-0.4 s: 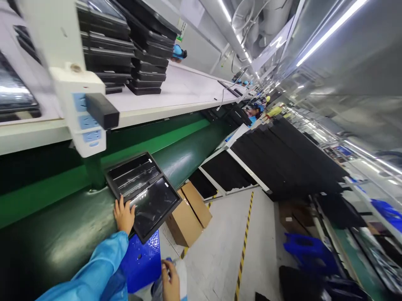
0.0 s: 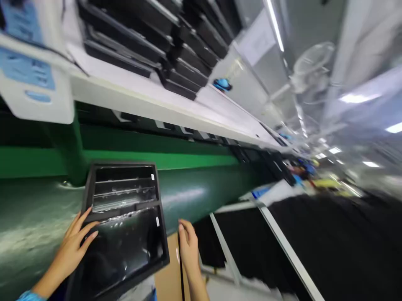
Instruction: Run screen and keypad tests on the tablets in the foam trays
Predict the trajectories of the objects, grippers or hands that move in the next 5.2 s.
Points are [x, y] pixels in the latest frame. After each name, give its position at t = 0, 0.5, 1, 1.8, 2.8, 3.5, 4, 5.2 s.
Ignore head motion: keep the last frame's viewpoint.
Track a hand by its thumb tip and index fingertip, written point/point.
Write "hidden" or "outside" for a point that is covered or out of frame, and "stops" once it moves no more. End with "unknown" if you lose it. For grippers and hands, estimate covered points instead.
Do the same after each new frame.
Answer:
black foam tray with two tablets: [124, 219] [125, 210] [120, 217] stops
tablet with fruit lock screen: [122, 249] [122, 234] [121, 242] [125, 239] [125, 239] [125, 239] [126, 242] [126, 245]
left hand: [97, 227]/[102, 222] [99, 220]/[104, 214] [89, 230]/[96, 219] [111, 272]/[124, 254] [85, 254]/[96, 239] [98, 230]/[104, 224] [108, 222]/[105, 223] [107, 231]/[107, 230]
right hand: [181, 221]/[175, 219] [106, 168]/[106, 164] [111, 167]/[110, 161] [152, 184]/[148, 182] [107, 192]/[103, 184] [127, 171]/[127, 170] [162, 217]/[156, 215] [161, 249]/[156, 241]

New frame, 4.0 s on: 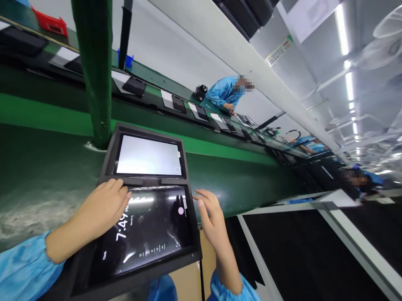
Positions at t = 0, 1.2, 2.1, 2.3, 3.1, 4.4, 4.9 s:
tablet with fruit lock screen: [144, 230] [148, 230] [163, 238] [164, 238] [161, 235] [147, 227] [147, 225]
left hand: [129, 194]/[124, 197] [131, 198]/[128, 202] [139, 233]/[140, 214] [139, 238]/[142, 214] [132, 238]/[140, 212] [114, 209]/[122, 197] [134, 278]/[149, 260]
right hand: [197, 202]/[188, 199] [195, 248]/[188, 234] [175, 148]/[169, 145] [151, 141]/[150, 142] [159, 124]/[164, 138] [154, 137]/[150, 140] [174, 147]/[172, 144]

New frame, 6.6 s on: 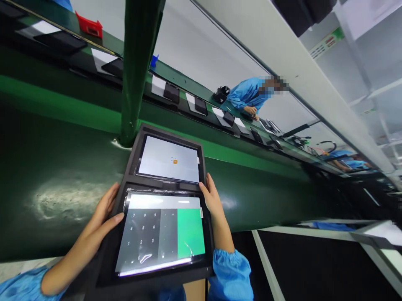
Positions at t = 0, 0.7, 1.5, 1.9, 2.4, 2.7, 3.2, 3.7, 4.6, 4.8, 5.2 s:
tablet with fruit lock screen: [163, 232] [158, 237] [157, 235] stops
left hand: [119, 212]/[114, 188] [121, 211]/[115, 187] [119, 225]/[135, 212] [129, 232]/[145, 220] unknown
right hand: [201, 181]/[207, 172] [202, 219]/[208, 197] [200, 232]/[210, 207] [203, 231]/[210, 208] [199, 233]/[210, 207] [200, 233]/[210, 208] [195, 165]/[199, 155] [196, 172]/[200, 157] [196, 173]/[200, 157] [196, 171]/[200, 157] [196, 168]/[200, 156]

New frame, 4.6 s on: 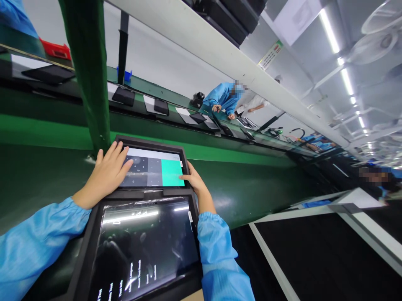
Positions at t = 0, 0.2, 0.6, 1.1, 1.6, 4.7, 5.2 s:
black foam tray with two tablets: [148, 201] [147, 200] [146, 202] [146, 203] [146, 203] [191, 196] [208, 166]
tablet with fruit lock screen: [146, 247] [145, 246] [146, 249] [146, 245] [146, 245] [187, 212] [201, 170]
tablet with purple lock screen: [151, 168] [151, 168] [150, 168] [148, 167] [148, 167] [200, 164] [216, 154]
black foam tray with one tablet: hidden hidden hidden hidden hidden [146, 228] [152, 218]
left hand: [130, 162]/[129, 151] [131, 162]/[129, 148] [132, 161]/[130, 147] [119, 184]/[126, 174] [119, 183]/[128, 175] [135, 221]/[144, 195] unknown
right hand: [179, 176]/[182, 159] [179, 173]/[182, 159] [179, 170]/[182, 158] [142, 292]/[135, 263] outside/[118, 289] [225, 216]/[221, 215] unknown

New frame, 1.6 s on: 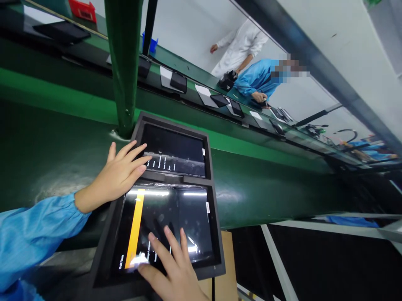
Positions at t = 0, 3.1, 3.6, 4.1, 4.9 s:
black foam tray with two tablets: [168, 188] [212, 189] [235, 160] [251, 139] hidden
tablet with fruit lock screen: [165, 227] [205, 203] [225, 163] [239, 135] hidden
tablet with purple lock screen: [173, 153] [227, 157] [247, 149] [263, 142] hidden
black foam tray with one tablet: hidden [165, 212] [170, 204] [176, 196] [172, 186]
left hand: [143, 165]/[151, 157] [154, 203]/[166, 180] unknown
right hand: [136, 297]/[137, 262] [248, 217]/[241, 214] unknown

